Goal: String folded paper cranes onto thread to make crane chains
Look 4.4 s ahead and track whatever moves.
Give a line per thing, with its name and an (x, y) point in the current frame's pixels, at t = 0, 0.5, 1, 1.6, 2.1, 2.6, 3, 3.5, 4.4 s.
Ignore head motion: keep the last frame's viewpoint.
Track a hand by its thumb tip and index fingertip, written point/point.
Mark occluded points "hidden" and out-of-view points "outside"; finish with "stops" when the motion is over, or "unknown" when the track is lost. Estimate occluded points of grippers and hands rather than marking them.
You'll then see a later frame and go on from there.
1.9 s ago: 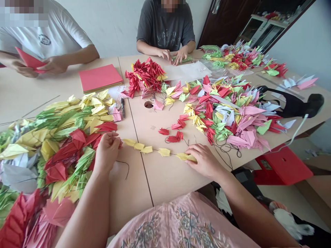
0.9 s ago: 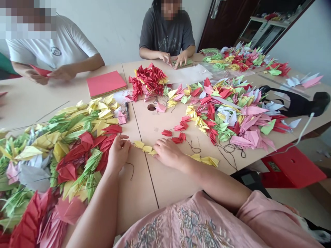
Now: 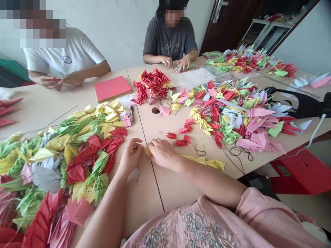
string of yellow paper cranes: (186, 158) (160, 157) (176, 157) (165, 155) (164, 155) (162, 154) (163, 157) (164, 156) (159, 156)
left hand: (144, 146)/(142, 142) (141, 143)/(137, 141) (139, 143)/(137, 140) (119, 142)/(115, 139) (121, 142)/(117, 139) (123, 141)/(119, 139) (121, 140)/(118, 139) (121, 136)/(121, 135) (131, 141)/(129, 139)
right hand: (149, 156)/(150, 151) (160, 152)/(160, 154) (215, 161)/(210, 153) (213, 165)/(207, 158) (210, 166)/(205, 158) (190, 165)/(187, 155) (195, 164)/(192, 159) (186, 163)/(184, 159) (166, 163)/(168, 156)

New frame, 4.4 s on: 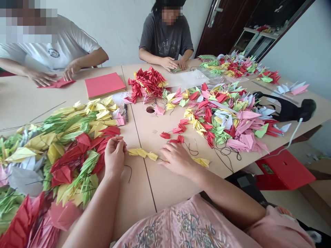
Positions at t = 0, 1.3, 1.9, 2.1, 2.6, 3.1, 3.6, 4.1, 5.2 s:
string of yellow paper cranes: (153, 156) (176, 159) (193, 160) (195, 160) (164, 159) (147, 153) (140, 136) (134, 139) (135, 124)
left hand: (124, 140)/(122, 139) (134, 142)/(133, 141) (150, 157)/(148, 157) (148, 154)/(146, 157) (129, 137)/(129, 143) (89, 121)/(91, 118) (57, 118)/(52, 115) (79, 124)/(106, 125) (124, 122)/(132, 118)
right hand: (160, 163)/(161, 156) (140, 157)/(139, 155) (159, 155)/(156, 153) (158, 157)/(155, 151) (189, 168)/(181, 156) (180, 158)/(177, 154) (187, 130)/(179, 128) (169, 118)/(155, 107) (145, 130)/(137, 114)

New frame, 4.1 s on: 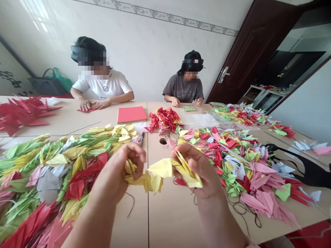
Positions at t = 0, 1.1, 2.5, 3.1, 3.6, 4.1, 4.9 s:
string of yellow paper cranes: (160, 172) (159, 158) (153, 164) (152, 162) (155, 164) (156, 159) (159, 161)
left hand: (131, 154)/(142, 156) (153, 155)/(156, 152) (152, 151)/(152, 162) (151, 150)/(150, 155) (151, 154)/(156, 155) (161, 166)/(161, 157) (163, 165)/(157, 157)
right hand: (187, 163)/(177, 151) (165, 165)/(162, 151) (166, 169)/(163, 161) (166, 167)/(160, 164) (166, 166)/(158, 169) (165, 163)/(165, 154) (163, 168)/(169, 172)

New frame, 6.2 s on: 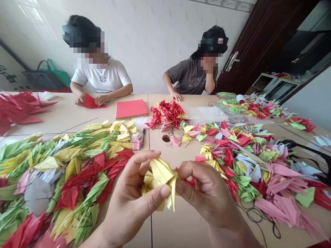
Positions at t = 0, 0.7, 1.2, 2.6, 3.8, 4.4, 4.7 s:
string of yellow paper cranes: (161, 179) (161, 181) (163, 188) (161, 178) (162, 175) (164, 178) (164, 180)
left hand: (167, 185)/(158, 156) (165, 185)/(154, 156) (161, 182)/(157, 153) (164, 182)/(154, 145) (154, 172)/(151, 171) (161, 182)/(164, 181) (165, 183)/(166, 163)
right hand: (172, 184)/(183, 194) (170, 187)/(184, 196) (184, 180)/(180, 193) (178, 184)/(179, 183) (184, 177)/(183, 177) (175, 182)/(183, 171) (176, 178)/(177, 168)

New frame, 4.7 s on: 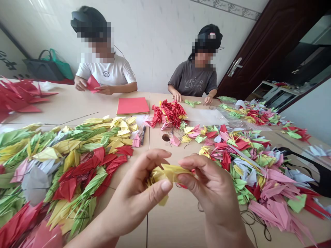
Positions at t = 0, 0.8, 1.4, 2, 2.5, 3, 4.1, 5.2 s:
string of yellow paper cranes: (167, 176) (163, 171) (163, 170) (165, 174) (165, 175) (164, 180) (173, 173) (169, 165)
left hand: (168, 179)/(169, 160) (156, 167)/(156, 167) (151, 171)/(161, 175) (156, 171)/(165, 174) (165, 173)/(163, 169) (147, 149)/(158, 148) (173, 185)/(173, 166) (160, 169)/(160, 169)
right hand: (178, 175)/(180, 165) (184, 169)/(184, 165) (183, 170)/(181, 172) (180, 178)/(176, 182) (173, 175)/(171, 165) (181, 169)/(176, 159) (195, 164)/(190, 150) (192, 166)/(192, 165)

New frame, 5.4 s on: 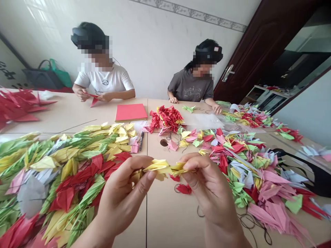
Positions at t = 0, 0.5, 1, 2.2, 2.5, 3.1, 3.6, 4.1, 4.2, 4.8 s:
string of yellow paper cranes: (162, 168) (163, 170) (160, 176) (168, 182) (161, 178) (161, 182) (169, 181) (158, 176) (158, 176) (162, 178)
left hand: (152, 172)/(155, 167) (150, 168)/(150, 165) (143, 180)/(150, 179) (173, 196)/(170, 171) (164, 185)/(160, 173) (139, 153)/(138, 157) (176, 197)/(176, 182) (155, 177)/(159, 176) (155, 179)/(160, 176) (151, 178)/(159, 174)
right hand: (185, 171)/(184, 170) (184, 175)/(182, 181) (184, 176)/(181, 180) (181, 177)/(182, 171) (185, 173)/(181, 165) (188, 175)/(184, 169) (191, 170)/(189, 159) (188, 172)/(186, 167) (186, 174)/(183, 173) (181, 186)/(172, 189)

